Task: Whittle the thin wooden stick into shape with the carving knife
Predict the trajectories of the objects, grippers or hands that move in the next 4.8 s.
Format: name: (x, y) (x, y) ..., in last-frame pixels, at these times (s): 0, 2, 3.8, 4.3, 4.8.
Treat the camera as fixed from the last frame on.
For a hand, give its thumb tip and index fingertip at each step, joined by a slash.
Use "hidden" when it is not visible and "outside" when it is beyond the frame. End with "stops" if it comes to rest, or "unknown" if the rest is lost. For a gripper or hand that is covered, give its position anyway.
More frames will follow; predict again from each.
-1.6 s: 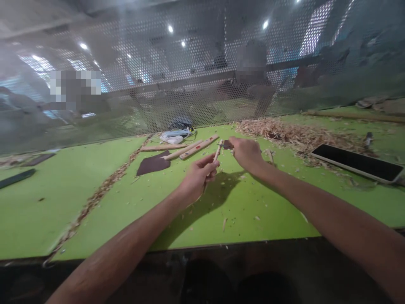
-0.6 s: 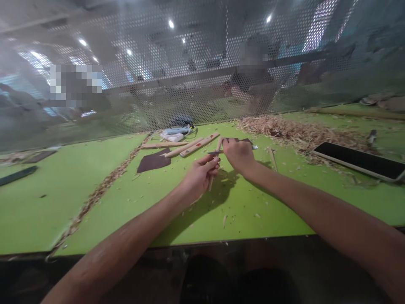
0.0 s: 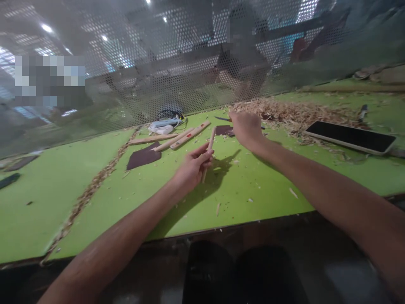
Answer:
carving knife: (227, 120) hidden hidden (211, 139) (212, 138)
left hand: (214, 153)/(213, 142) (208, 153)/(210, 145) (210, 150)/(211, 141) (208, 147)/(208, 142) (211, 150)/(211, 144)

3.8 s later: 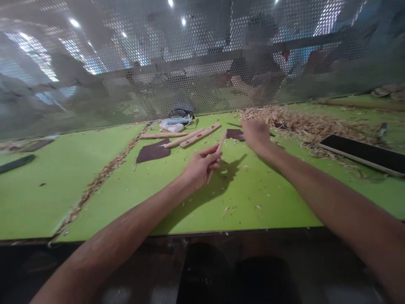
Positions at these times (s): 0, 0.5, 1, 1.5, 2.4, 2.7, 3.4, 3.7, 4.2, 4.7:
carving knife: hidden (221, 142) (222, 141) (232, 130) (224, 143) (242, 126) (222, 141) (237, 129) (222, 144) (223, 142)

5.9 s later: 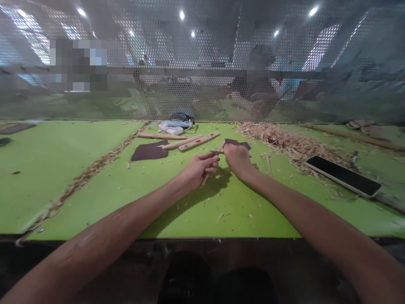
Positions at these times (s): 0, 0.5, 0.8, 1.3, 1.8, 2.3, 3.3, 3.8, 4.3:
thin wooden stick: (215, 161) (222, 163) (217, 158) (207, 154) (199, 157) (212, 158) (219, 161) (216, 158) (218, 164)
carving knife: (220, 152) (233, 148) (232, 142) (224, 148) (232, 149) (235, 141) (230, 152) (224, 162) (222, 164)
left hand: (217, 159)/(220, 155) (222, 164)/(226, 156) (219, 161)/(222, 154) (212, 146)/(212, 151) (206, 140)/(206, 142) (200, 141)/(202, 145) (207, 151)/(204, 153) (202, 142)/(207, 151) (209, 144)/(210, 151)
right hand: (229, 149)/(225, 151) (237, 144)/(235, 148) (237, 144)/(232, 144) (228, 147)/(225, 151) (229, 148)/(227, 152) (226, 143)/(225, 151) (222, 152)/(226, 159) (217, 164)/(220, 168) (217, 171)/(218, 172)

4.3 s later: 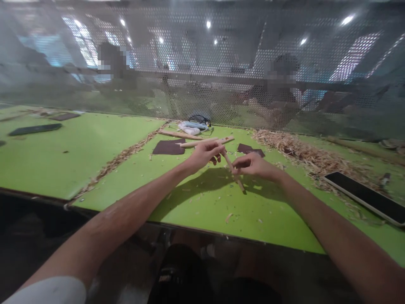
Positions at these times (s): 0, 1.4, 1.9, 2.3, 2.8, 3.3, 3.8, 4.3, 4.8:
thin wooden stick: (232, 167) (229, 160) (234, 160) (234, 163) stops
left hand: (225, 148)/(225, 154) (236, 145)/(232, 152) (243, 150)/(239, 155) (243, 151)/(237, 155) (245, 150)/(236, 155) (244, 149)/(235, 154) (245, 152)/(237, 155) (241, 149)/(238, 155) (244, 152)/(238, 155)
right hand: (231, 173)/(230, 175) (237, 165)/(235, 171) (242, 165)/(237, 169) (242, 165)/(238, 169) (242, 166)/(239, 169) (242, 166)/(238, 169) (245, 167)/(238, 170) (251, 172)/(248, 178) (252, 176)/(249, 181)

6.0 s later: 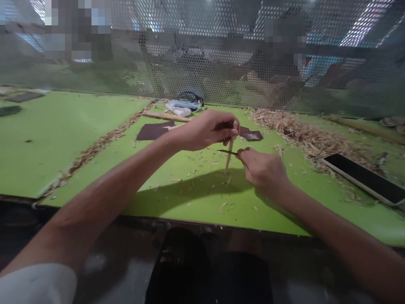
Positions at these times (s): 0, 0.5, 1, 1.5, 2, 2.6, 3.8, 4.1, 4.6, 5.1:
thin wooden stick: (230, 148) (231, 145) (230, 143) (233, 145) (233, 144) (232, 141) (234, 143) (232, 143) (232, 140) (230, 138)
carving knife: (232, 153) (230, 168) (235, 150) (235, 154) (238, 152) (234, 162) (230, 164) (240, 138) (237, 150) (236, 138)
left hand: (241, 135)/(233, 139) (241, 133)/(234, 137) (242, 128)/(233, 133) (247, 129)/(237, 133) (244, 126)/(236, 132) (244, 124)/(235, 131) (245, 127)/(236, 132) (244, 124)/(235, 131) (241, 124)/(232, 130) (240, 120)/(231, 127)
right hand: (246, 157)/(239, 161) (245, 172)/(240, 174) (247, 155)/(242, 157) (248, 160)/(240, 160) (246, 156)/(242, 159) (243, 166)/(240, 169) (240, 161)/(240, 166) (248, 140)/(248, 145) (246, 157)/(242, 160) (245, 141)/(245, 148)

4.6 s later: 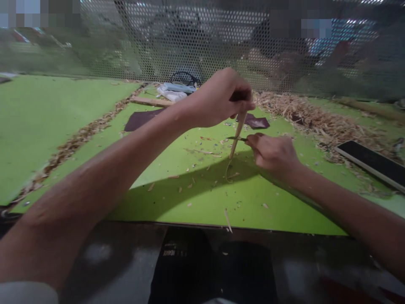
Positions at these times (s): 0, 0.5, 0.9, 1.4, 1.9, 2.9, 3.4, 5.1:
thin wooden stick: (239, 128) (237, 125) stops
carving knife: (242, 139) (242, 126) (240, 128) (234, 150) (241, 123) (235, 147) (242, 122) (240, 125)
left hand: (251, 107)/(241, 115) (250, 102)/(239, 111) (248, 101)/(237, 110) (247, 103)/(238, 111) (246, 100)/(239, 108) (247, 101)/(237, 111) (245, 100)/(236, 108) (248, 99)/(236, 110)
right hand: (253, 147)/(247, 151) (253, 129)/(252, 137) (248, 133)/(244, 139) (245, 152)/(250, 162) (250, 126)/(246, 133) (245, 145)/(243, 152) (252, 128)/(248, 134) (252, 134)/(246, 140)

